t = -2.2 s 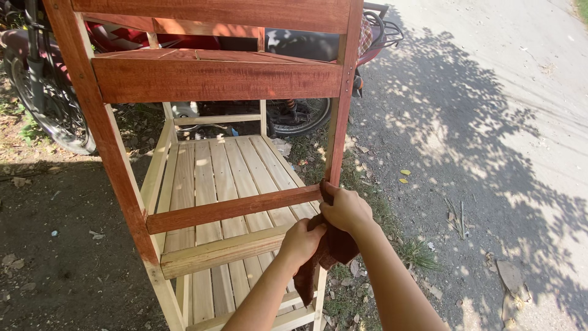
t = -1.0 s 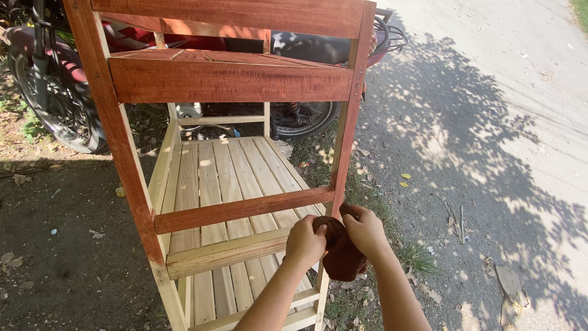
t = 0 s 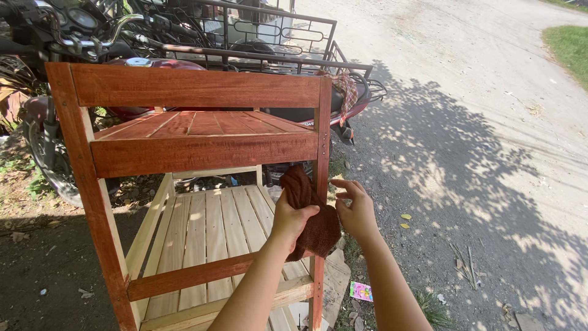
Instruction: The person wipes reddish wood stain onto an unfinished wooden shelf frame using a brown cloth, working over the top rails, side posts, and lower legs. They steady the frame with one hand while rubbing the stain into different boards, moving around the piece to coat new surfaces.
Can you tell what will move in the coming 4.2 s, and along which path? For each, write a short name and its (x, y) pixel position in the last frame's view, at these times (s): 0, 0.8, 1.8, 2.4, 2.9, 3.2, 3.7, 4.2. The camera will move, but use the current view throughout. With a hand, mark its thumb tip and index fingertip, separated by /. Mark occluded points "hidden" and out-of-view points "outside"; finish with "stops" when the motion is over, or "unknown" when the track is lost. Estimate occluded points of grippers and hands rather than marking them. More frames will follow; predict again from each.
brown cloth: (312, 216) (314, 205) (315, 224) (314, 222) (313, 209) (302, 257) (298, 262) (329, 263)
left hand: (319, 206)/(307, 183) (323, 178)/(314, 175) (320, 196)/(311, 194) (319, 195)/(310, 195) (319, 188)/(311, 187) (310, 248)/(302, 238) (305, 260)/(299, 249) (322, 257)/(327, 250)
right hand: (342, 203)/(336, 184) (325, 198)/(324, 180) (337, 243)/(329, 221) (330, 256)/(319, 228) (325, 199)/(326, 193) (325, 201)/(326, 196) (324, 201)/(324, 197) (326, 256)/(334, 224)

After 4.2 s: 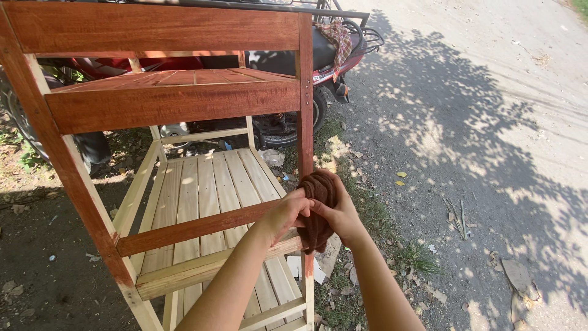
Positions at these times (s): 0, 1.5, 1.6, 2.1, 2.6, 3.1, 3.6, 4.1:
brown cloth: (316, 208) (316, 230) (305, 218) (205, 244) (157, 246) (100, 194) (100, 192) (107, 194)
left hand: (309, 203)/(315, 197) (248, 217)/(248, 199) (240, 217)/(239, 198) (79, 228)/(65, 222) (104, 217)/(96, 215) (73, 193)/(74, 175) (71, 197)/(74, 179) (70, 196)/(71, 182)
right hand: (311, 201)/(320, 171) (306, 206)/(318, 186) (302, 192)/(316, 172) (192, 216)/(201, 204) (133, 233)/(128, 217) (95, 153)/(110, 129) (96, 153)/(93, 131) (86, 134)/(88, 121)

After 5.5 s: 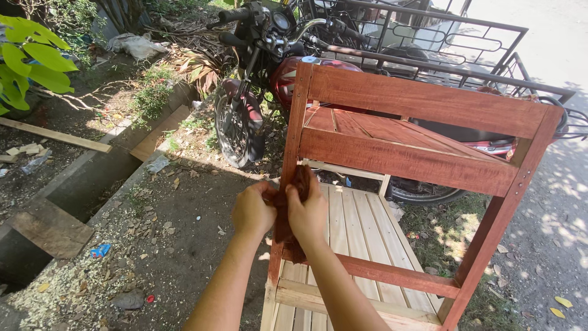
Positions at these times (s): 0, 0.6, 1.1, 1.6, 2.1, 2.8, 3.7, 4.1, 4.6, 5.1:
brown cloth: (288, 213) (292, 211) (295, 217) (307, 257) (324, 266) (306, 287) (363, 244) (420, 270) (481, 275) (491, 225)
left hand: (272, 206)/(276, 198) (269, 204)/(273, 196) (272, 203)/(273, 197) (274, 202)/(274, 197) (274, 203)/(274, 198) (273, 199)/(272, 200) (325, 180)/(335, 184) (393, 224)/(398, 221) (453, 230)/(466, 210) (495, 170)/(492, 167)
right hand: (293, 185)/(307, 170) (301, 171)/(307, 163) (295, 188)/(302, 176) (290, 258)/(293, 240) (309, 258)/(297, 238) (297, 273)/(286, 252) (418, 248)/(418, 224) (496, 270)/(504, 244) (564, 283)/(570, 255) (537, 209)/(521, 184)

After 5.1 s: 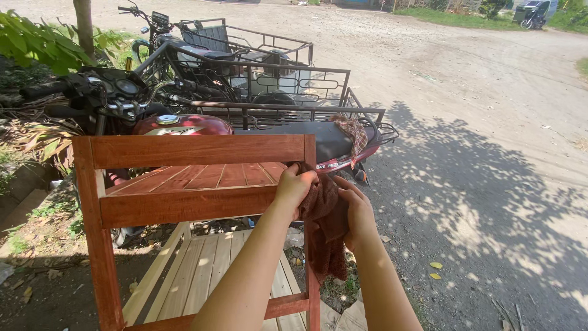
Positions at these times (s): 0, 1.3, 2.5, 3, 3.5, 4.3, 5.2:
brown cloth: (323, 216) (312, 220) (319, 216) (319, 217) (322, 241) (233, 261) (161, 239)
left hand: (314, 175)/(314, 173) (304, 194)/(294, 179) (307, 200)/(310, 187) (306, 196)/(310, 183) (315, 222)/(301, 203) (231, 194)/(233, 204) (111, 192)/(105, 174)
right hand: (341, 195)/(330, 180) (306, 212)/(313, 191) (317, 209)/(321, 184) (317, 206)/(322, 185) (320, 229)/(330, 204) (231, 229)/(229, 187) (134, 191)/(135, 179)

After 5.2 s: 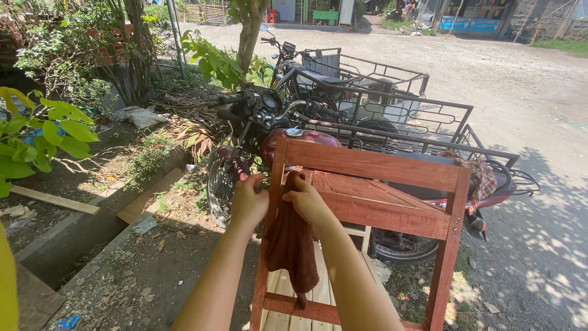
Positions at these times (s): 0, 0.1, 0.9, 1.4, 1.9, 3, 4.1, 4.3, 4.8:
brown cloth: (291, 237) (287, 233) (290, 231) (292, 229) (300, 230) (303, 216) (305, 223) (281, 219) (315, 225)
left hand: (265, 188)/(262, 174) (266, 189)/(264, 169) (267, 203)/(275, 177) (268, 208)/(275, 177) (269, 210)/(277, 179) (273, 211)/(278, 178) (271, 208)/(278, 178) (268, 206)/(278, 178) (267, 205)/(278, 179)
right hand: (282, 192)/(281, 182) (279, 183)/(276, 179) (273, 179)/(274, 177) (277, 180)/(277, 179) (279, 189)/(281, 184) (289, 194)/(288, 182) (279, 179)/(281, 175) (278, 174)/(273, 167) (288, 192)/(288, 186)

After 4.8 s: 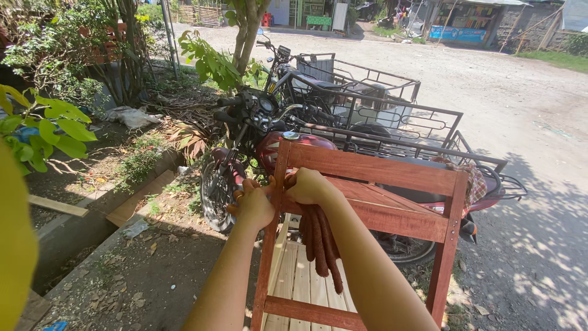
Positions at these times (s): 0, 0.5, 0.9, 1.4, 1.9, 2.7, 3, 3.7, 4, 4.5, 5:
brown cloth: (315, 228) (295, 195) (368, 219) (429, 237) (457, 192) (305, 199) (289, 157) (263, 289) outside outside outside
left hand: (268, 207)/(279, 182) (271, 210)/(271, 175) (297, 206)/(289, 170) (351, 225)/(354, 195) (436, 216)/(425, 207) (255, 246)/(255, 231) (255, 244)/(253, 226) (232, 282)/(234, 266) (228, 310)/(229, 292) outside outside
right hand: (289, 195)/(288, 189) (291, 161)/(292, 136) (375, 165)/(386, 146) (459, 183)/(472, 173) (500, 172)/(492, 173) (284, 217)/(300, 192) (275, 170)/(284, 145) (243, 305)/(246, 285) outside outside outside

